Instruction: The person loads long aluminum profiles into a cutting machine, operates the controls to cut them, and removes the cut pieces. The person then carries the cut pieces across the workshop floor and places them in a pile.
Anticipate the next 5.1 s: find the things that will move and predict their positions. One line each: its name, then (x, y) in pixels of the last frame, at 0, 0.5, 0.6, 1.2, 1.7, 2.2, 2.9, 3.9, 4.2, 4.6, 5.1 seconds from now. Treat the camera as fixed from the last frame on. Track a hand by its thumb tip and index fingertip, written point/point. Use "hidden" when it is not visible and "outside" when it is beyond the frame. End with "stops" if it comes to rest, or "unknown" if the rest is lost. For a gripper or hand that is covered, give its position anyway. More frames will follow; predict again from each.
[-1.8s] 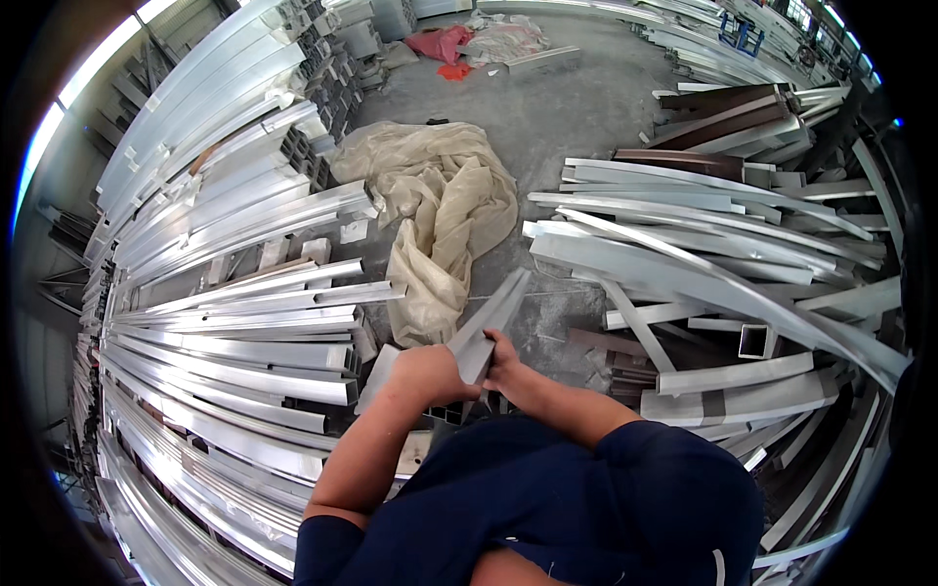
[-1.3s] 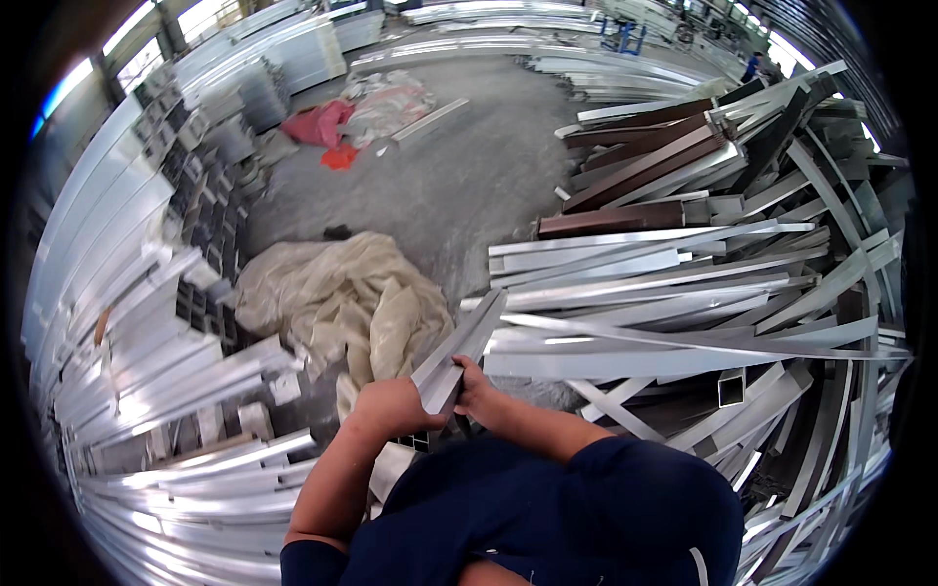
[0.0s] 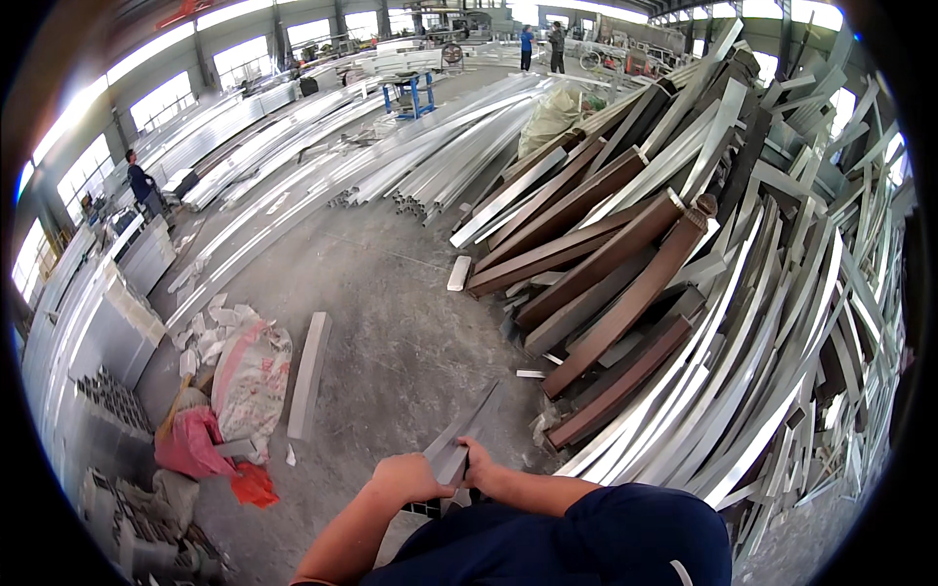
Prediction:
bundle of cut aluminum profiles: (457, 441) (414, 331) (408, 311) (413, 223) (414, 188) (427, 169) (450, 144) (481, 109) (490, 106) (494, 102) (508, 97)
left hand: (451, 494)/(421, 480) (396, 319)/(374, 319) (391, 293)/(371, 293) (384, 193)/(374, 197) (396, 154)/(388, 156) (407, 133)/(400, 137) (434, 114)/(428, 117) (470, 90)/(465, 92) (481, 83)/(475, 86) (488, 80)/(481, 83) (503, 77)/(498, 78)
right hand: (456, 437)/(445, 447) (410, 321)/(400, 332) (404, 300)/(393, 311) (409, 213)/(401, 222) (414, 178)/(406, 184) (425, 159)/(419, 167) (447, 137)/(442, 143) (480, 102)/(477, 107) (489, 100)/(485, 105) (494, 95)/(490, 101) (508, 91)/(504, 95)

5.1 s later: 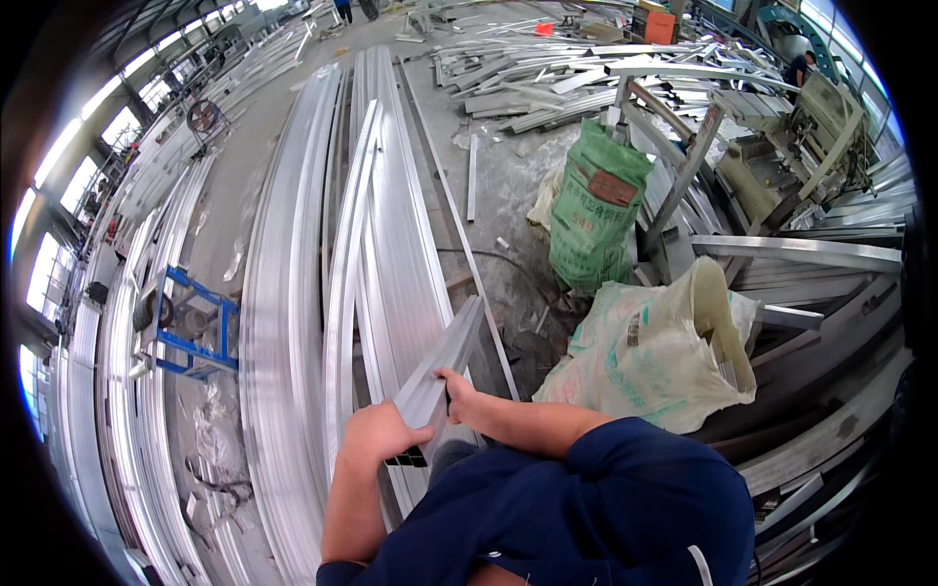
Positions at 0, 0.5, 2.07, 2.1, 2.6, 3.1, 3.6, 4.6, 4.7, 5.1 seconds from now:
bundle of cut aluminum profiles: (437, 371) (454, 250) (504, 68) (510, 68) (594, 71) (627, 115) (622, 131) stops
left hand: (429, 437)/(394, 426) (428, 282)/(398, 272) (488, 49)/(479, 45) (493, 48)/(484, 44) (560, 39)/(566, 37) (603, 62)/(618, 69) (581, 89)/(581, 93) (557, 104)/(570, 114) (534, 102)/(544, 115) (547, 136)/(557, 140)
right hand: (432, 372)/(424, 384) (450, 248)/(441, 263) (499, 69)/(488, 74) (505, 68)/(494, 73) (591, 65)/(585, 71) (631, 105)/(627, 117) (558, 116)/(550, 122) (449, 116)/(445, 121) (434, 114)/(432, 118) (449, 120)/(449, 124)

